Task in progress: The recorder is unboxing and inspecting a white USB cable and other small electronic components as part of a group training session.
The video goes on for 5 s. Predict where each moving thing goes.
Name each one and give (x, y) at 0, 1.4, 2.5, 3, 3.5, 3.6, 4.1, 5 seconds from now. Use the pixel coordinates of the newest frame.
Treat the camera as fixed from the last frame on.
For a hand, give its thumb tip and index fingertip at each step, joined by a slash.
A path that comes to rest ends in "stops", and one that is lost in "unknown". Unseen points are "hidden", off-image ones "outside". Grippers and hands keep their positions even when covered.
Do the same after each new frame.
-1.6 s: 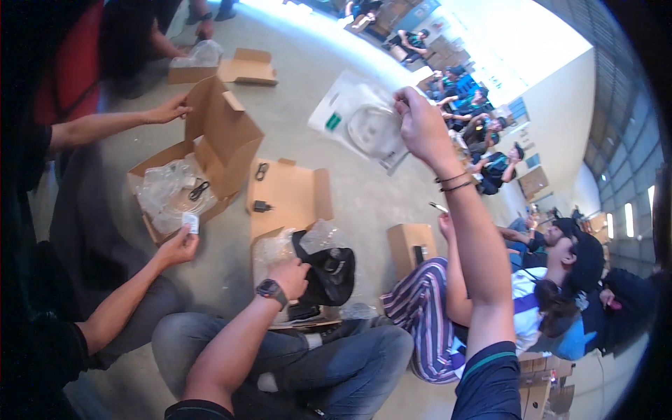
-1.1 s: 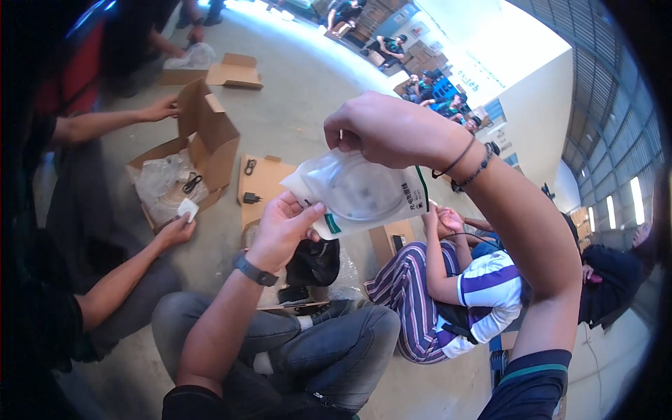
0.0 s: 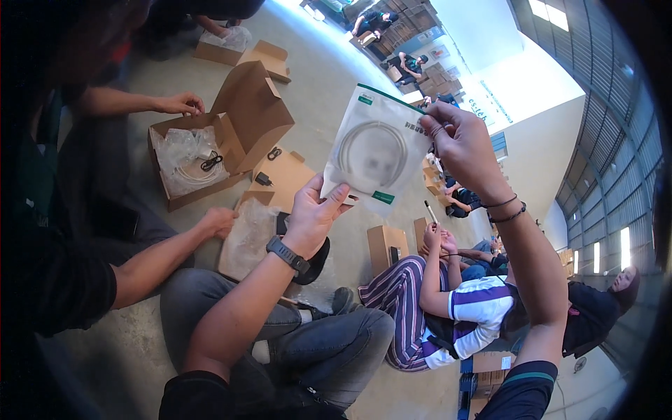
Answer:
white USB cable in pouch: (376, 150) (355, 221) (407, 236) (399, 233) (389, 224) (387, 222) (328, 224) (290, 185)
black cap with camera mount: (310, 255) (310, 255) (332, 171) (309, 159) (262, 175) (274, 174) (306, 186) (306, 186)
left hand: (345, 185)/(347, 173) (307, 219)/(303, 210) (325, 121)/(328, 129) (306, 118)/(299, 128) (254, 163)/(248, 152) (290, 147)/(284, 137) (320, 234)/(312, 218) (277, 193)/(275, 183)
right hand: (424, 123)/(423, 126) (374, 233)/(368, 226) (412, 255)/(406, 245) (407, 254)/(401, 245) (393, 245)/(389, 236) (389, 243)/(385, 233) (338, 247)/(336, 234) (317, 257)/(331, 252)

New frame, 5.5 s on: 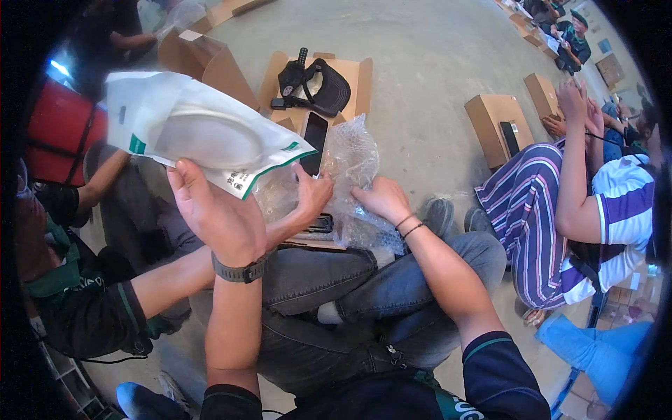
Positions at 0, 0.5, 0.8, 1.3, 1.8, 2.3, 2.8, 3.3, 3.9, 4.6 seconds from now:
white USB cable in pouch: (205, 131) (221, 118) (249, 108) (200, 112) (220, 109) (220, 107) (224, 106) (222, 106) (213, 105) (212, 102)
bubble wrap sheet: (346, 184) (356, 174) (351, 177) (366, 176) (360, 179) (348, 184) (357, 186) (343, 187) (315, 196) (315, 196)
black smartphone: (313, 144) (313, 144) (313, 144) (313, 144) (313, 144) (313, 144) (313, 144) (313, 144) (304, 181) (306, 181)
left hand: (182, 160)/(188, 141) (198, 145)/(207, 126) (221, 137)/(224, 122) (169, 142)/(179, 122) (193, 134)/(204, 114) (192, 131)/(202, 115) (193, 129)/(202, 112) (192, 132)/(204, 114) (182, 133)/(196, 112) (182, 131)/(197, 110)
right hand: (353, 193)/(372, 194) (387, 177)/(400, 176) (387, 165)/(398, 146) (313, 204)/(314, 195) (325, 205)/(322, 199) (294, 213)/(299, 214) (271, 229)/(260, 228) (315, 159)/(309, 172) (325, 126)/(319, 135) (312, 134)/(314, 140)

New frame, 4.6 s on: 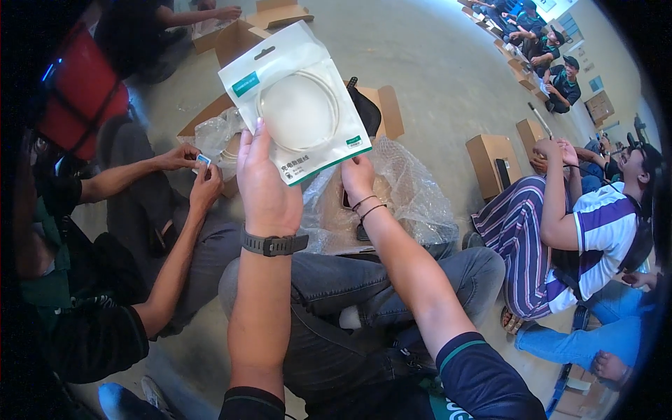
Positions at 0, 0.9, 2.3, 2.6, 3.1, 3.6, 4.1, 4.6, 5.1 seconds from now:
white USB cable in pouch: (294, 103) (292, 124) (244, 116) (248, 116) (267, 121) (274, 124) (364, 157) (382, 209) (376, 208)
bubble wrap sheet: (394, 194) (394, 194) (394, 194) (394, 194) (388, 187) (398, 177) stops
black smartphone: (348, 192) (356, 184) (355, 199) (345, 198) (364, 195) stops
left hand: (261, 120)/(272, 106) (268, 136)/(269, 121) (212, 133)/(232, 108) (220, 133)/(239, 109) (243, 133)/(262, 111) (247, 138)/(265, 118) (339, 149)/(337, 145) (383, 211)/(382, 204) (377, 206)/(379, 198)
right hand: (340, 155)/(339, 160) (355, 199)/(366, 194) (370, 212)/(361, 181) (354, 216)/(352, 186) (331, 192)/(330, 176) (343, 136)/(360, 109) (429, 166)/(407, 166) (391, 205)/(384, 193) (383, 205)/(373, 176)

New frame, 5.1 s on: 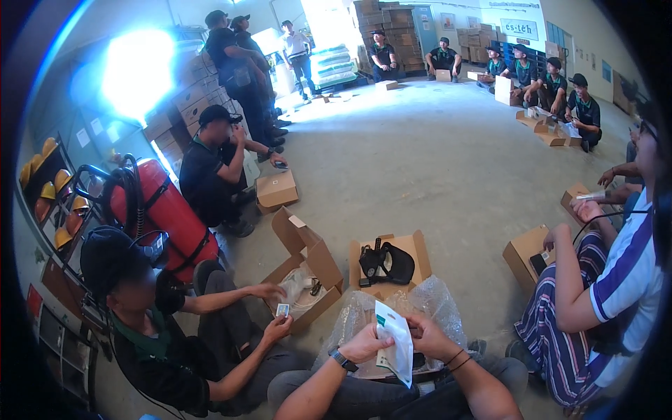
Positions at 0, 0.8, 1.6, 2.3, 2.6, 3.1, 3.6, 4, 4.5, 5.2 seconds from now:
white USB cable in pouch: (395, 341) (394, 362) (394, 354) (391, 360) (394, 353) (395, 351) (396, 349) (395, 349) (394, 341) (398, 365)
left hand: (393, 340)/(400, 333) (406, 367)/(421, 329) (403, 363)/(416, 336) (402, 360)/(418, 333) (407, 363)/(420, 330) (407, 364)/(420, 334) (406, 360)/(420, 332) (406, 358)/(420, 333) (399, 357)/(410, 337) (406, 367)/(423, 337)
right hand: (398, 338)/(394, 317) (392, 372)/(378, 342) (395, 356)/(380, 339) (390, 367)/(378, 347) (397, 355)/(381, 339) (401, 354)/(379, 338) (398, 354)/(382, 338) (395, 352)/(384, 343) (394, 345)/(385, 336) (394, 374)/(380, 350)

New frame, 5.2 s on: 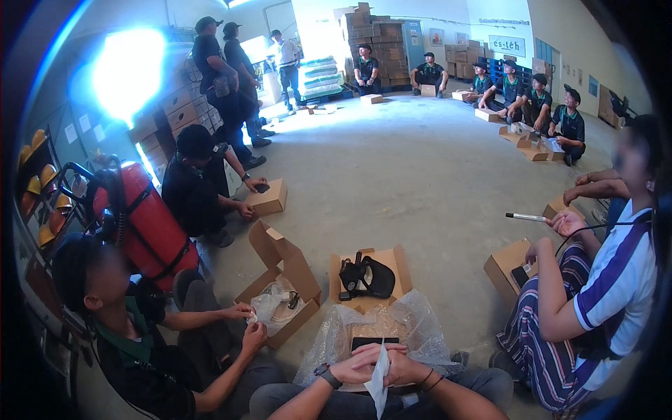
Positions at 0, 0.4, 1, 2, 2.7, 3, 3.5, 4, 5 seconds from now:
white USB cable in pouch: (379, 378) (376, 364) (375, 362) (375, 366) stops
left hand: (388, 379)/(404, 350) (378, 370)/(388, 358) (380, 372)/(388, 359) (386, 376)/(398, 350) (386, 374)/(398, 350) (381, 367)/(391, 349) (388, 375)/(401, 349) unknown
right hand: (375, 387)/(360, 364) (380, 366)/(359, 362) (378, 361)/(362, 360) (374, 367)/(364, 358) (372, 376)/(360, 355) (375, 382)/(357, 355) (373, 381)/(359, 351) (373, 381)/(359, 352) (373, 374)/(363, 361)

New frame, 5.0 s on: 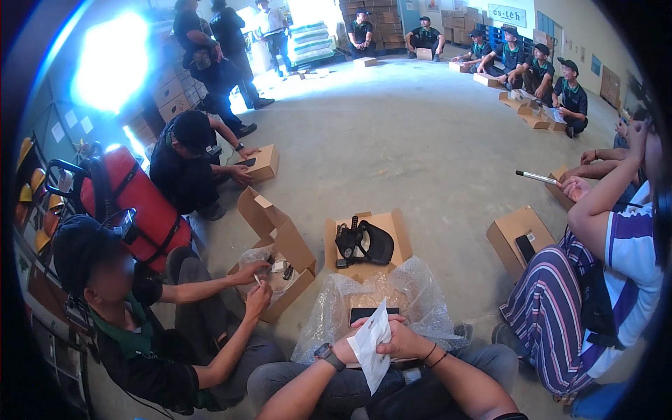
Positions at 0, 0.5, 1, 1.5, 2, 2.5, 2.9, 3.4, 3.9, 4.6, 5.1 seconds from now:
right hand: (373, 350)/(362, 335) (371, 346)/(363, 333) (385, 326)/(363, 337) (382, 327)/(364, 334) (383, 327)/(365, 337) stops

